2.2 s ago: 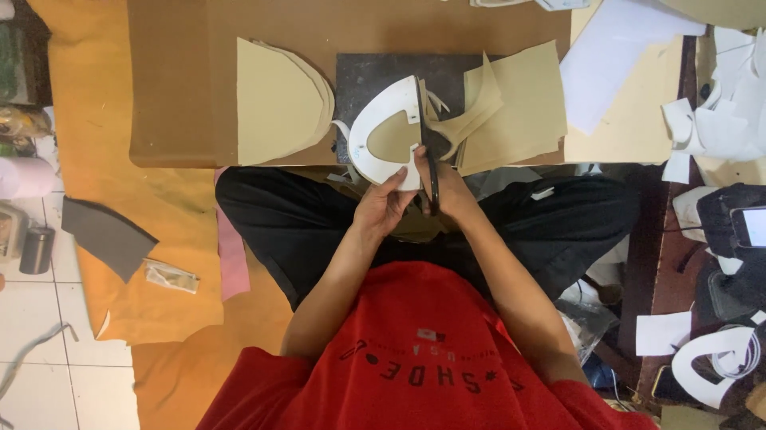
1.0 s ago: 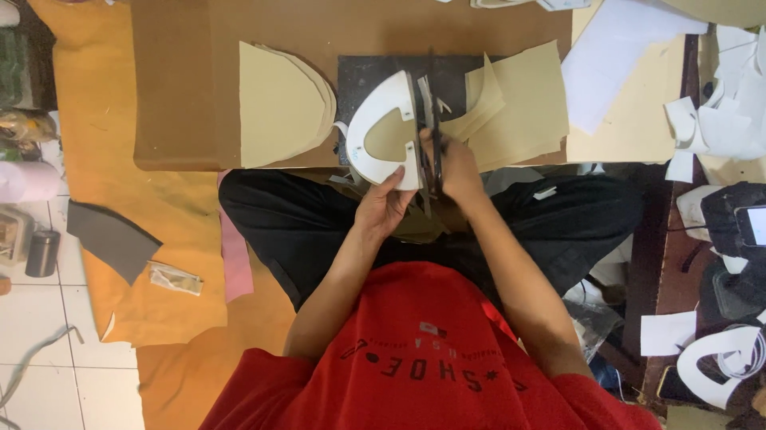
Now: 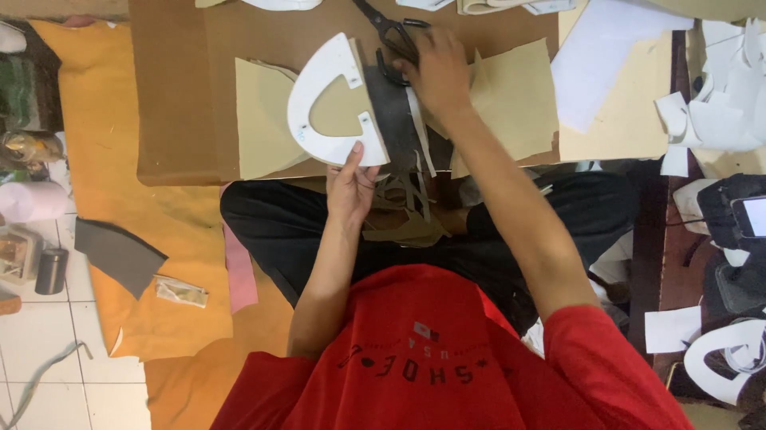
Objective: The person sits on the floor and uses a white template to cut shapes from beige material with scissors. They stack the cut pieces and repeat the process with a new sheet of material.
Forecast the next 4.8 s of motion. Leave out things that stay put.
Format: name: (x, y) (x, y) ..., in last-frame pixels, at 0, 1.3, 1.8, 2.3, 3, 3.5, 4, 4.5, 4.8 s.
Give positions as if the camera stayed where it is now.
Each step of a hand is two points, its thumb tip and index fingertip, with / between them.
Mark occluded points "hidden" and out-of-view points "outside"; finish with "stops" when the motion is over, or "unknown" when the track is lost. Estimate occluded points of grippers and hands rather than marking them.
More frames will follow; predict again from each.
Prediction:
black scissors: (391, 38) (387, 55) stops
white U-shaped template: (311, 93) (283, 98) (292, 80) (298, 72) (334, 85) (341, 134) (429, 62) stops
rounded beige piece: (339, 109) (307, 104) (319, 88) (327, 76) (364, 104) (363, 162) (321, 174) (299, 149) (273, 115)
curved beige offcut: (475, 86) (396, 113) hidden hidden hidden hidden hidden hidden hidden
thin white and beige offcut: (419, 125) hidden (381, 136) (386, 156) (397, 189) hidden hidden hidden hidden
left hand: (359, 146)/(348, 129) (331, 141)/(322, 124) (341, 121)/(338, 110) (348, 110)/(346, 100) (370, 145)/(351, 122) (325, 150)/(345, 152) (307, 162)/(310, 152) (258, 116)/(290, 120) (258, 115)/(239, 98)
right hand: (398, 59)/(414, 34) (412, 124)/(421, 100) (392, 142)/(409, 87) (372, 134)/(390, 89) (397, 175)/(410, 171) (371, 137)/(385, 116) (424, 87)/(453, 67) (314, 134)/(322, 117) (281, 124)/(308, 83)

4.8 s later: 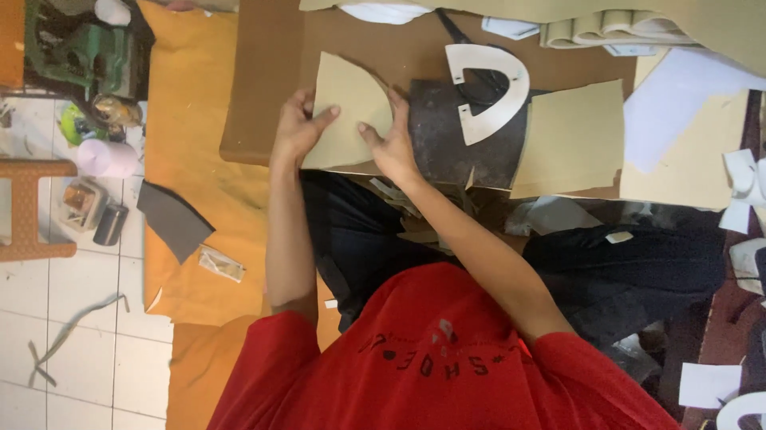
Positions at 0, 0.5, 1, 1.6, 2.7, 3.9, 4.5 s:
stack of rounded beige pieces: (351, 115) (360, 115) (367, 126) (445, 134) (445, 127) (470, 128) (469, 130)
left hand: (337, 110)/(322, 92) (368, 107)/(344, 98) (372, 115)/(348, 106) (456, 134)/(396, 125) (463, 137)/(410, 124) (462, 139)/(428, 118) (462, 141)/(430, 120)
right hand: (359, 121)/(389, 87) (369, 136)/(403, 113) (374, 146)/(405, 112) (450, 141)/(445, 134) (460, 141)/(458, 136) (485, 144)/(473, 137) (470, 149)/(474, 139)

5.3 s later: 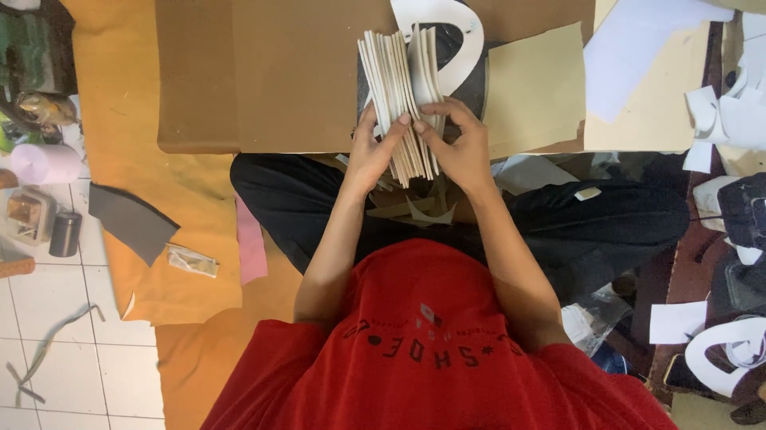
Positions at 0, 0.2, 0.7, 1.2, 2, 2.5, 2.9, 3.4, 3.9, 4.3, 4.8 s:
stack of rounded beige pieces: (401, 102) (400, 102) (402, 103) (402, 103) (403, 103) (406, 102) (406, 102) (409, 100) (410, 100) (412, 100) (416, 99)
left hand: (408, 112)/(385, 91) (408, 110)/(384, 89) (397, 118)/(383, 99) (396, 116)/(384, 95) (392, 119)/(383, 96) (393, 115)/(401, 105) (395, 115)/(387, 94) (393, 118)/(385, 93) (393, 119)/(384, 93) (382, 120)/(383, 96) (388, 123)/(385, 96)
right hand: (418, 119)/(422, 108) (433, 117)/(435, 112) (416, 122)/(422, 108) (425, 119)/(413, 111) (426, 122)/(428, 108) (399, 132)/(413, 109) (417, 121)/(416, 109) (425, 117)/(414, 112) (404, 125)/(413, 111) (427, 120)/(417, 121) (407, 125)/(413, 118)

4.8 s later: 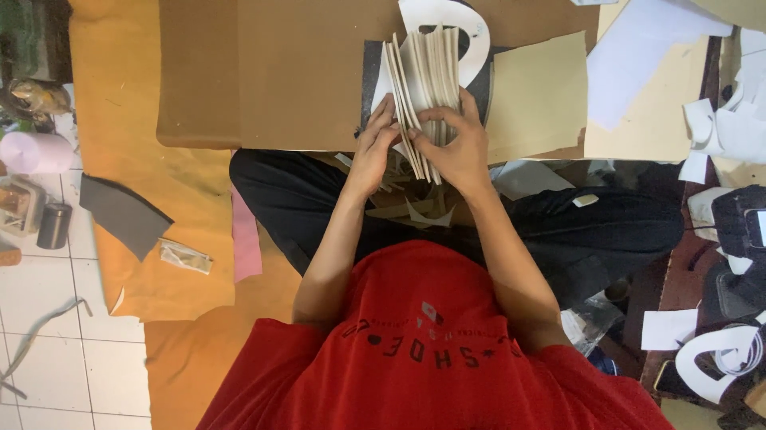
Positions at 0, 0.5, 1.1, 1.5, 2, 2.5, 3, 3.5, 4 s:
stack of rounded beige pieces: (424, 100) (420, 99) (352, 125) (330, 106) (272, 10) outside outside outside outside
left hand: (394, 124)/(391, 96) (391, 119)/(386, 91) (342, 124)/(334, 100) (306, 99)/(304, 84) (274, 32)/(271, 37) outside outside outside outside
right hand: (414, 127)/(420, 119) (421, 126)/(448, 98) (368, 114)/(419, 36) (346, 107)/(361, 62) (273, 18)/outside (334, 94)/(335, 75) (335, 94)/(334, 82) (341, 96)/(341, 84) outside

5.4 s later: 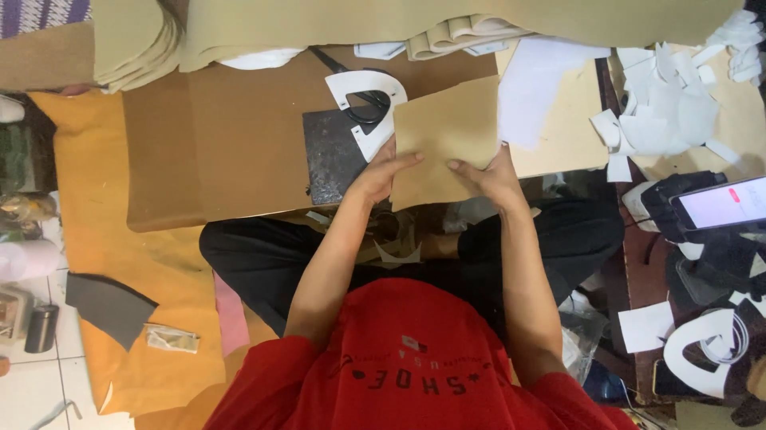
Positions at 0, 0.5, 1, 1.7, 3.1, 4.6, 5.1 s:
white U-shaped template: (389, 93) (389, 93) (389, 93) (389, 93) (386, 96) (396, 66) (396, 66)
squarish beige sheet: (444, 142) (442, 133) (514, 136) (646, 112) (711, 105) stops
long wavy beige sheet: (455, 12) (455, 12) (455, 12) (455, 12) (455, 12) outside outside
left hand: (423, 157)/(419, 124) (427, 137)/(424, 137) (454, 147)/(451, 141) (457, 154)/(459, 150) (386, 145)/(377, 136) (222, 3)/(216, 12) (220, 1)/(220, 7)
right hand: (443, 163)/(455, 128) (458, 147)/(470, 140) (520, 147)/(539, 151) (651, 128)/(663, 146) (715, 123)/(743, 144) (436, 24)/(443, 23) outside/(454, 1)

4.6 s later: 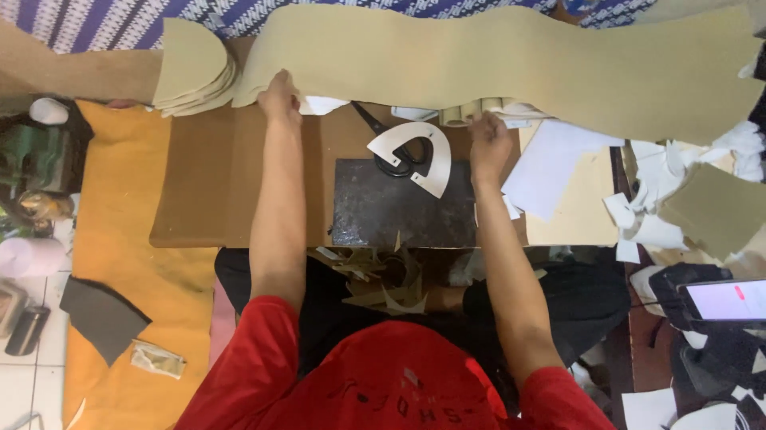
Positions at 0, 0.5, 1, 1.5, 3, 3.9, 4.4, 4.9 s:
long wavy beige sheet: (491, 57) (496, 64) (486, 43) (483, 113) stops
long beige strip with white backing: hidden hidden (446, 81) (478, 149) (493, 224) (488, 228) (463, 230) (449, 227)
left hand: (286, 73)/(277, 78) (285, 72)/(282, 76) (276, 69)/(274, 54) (277, 175)/(276, 161) (329, 221)/(316, 209) (505, 191)/(515, 188) (486, 225)/(486, 216) (352, 212)/(333, 201)
right hand: (476, 118)/(481, 116) (504, 92)/(496, 103) (601, 81)/(591, 94) (706, 155)/(712, 139) (582, 211)/(589, 219) (679, 93)/(676, 99) (581, 206)/(522, 199) (475, 242)/(496, 219)

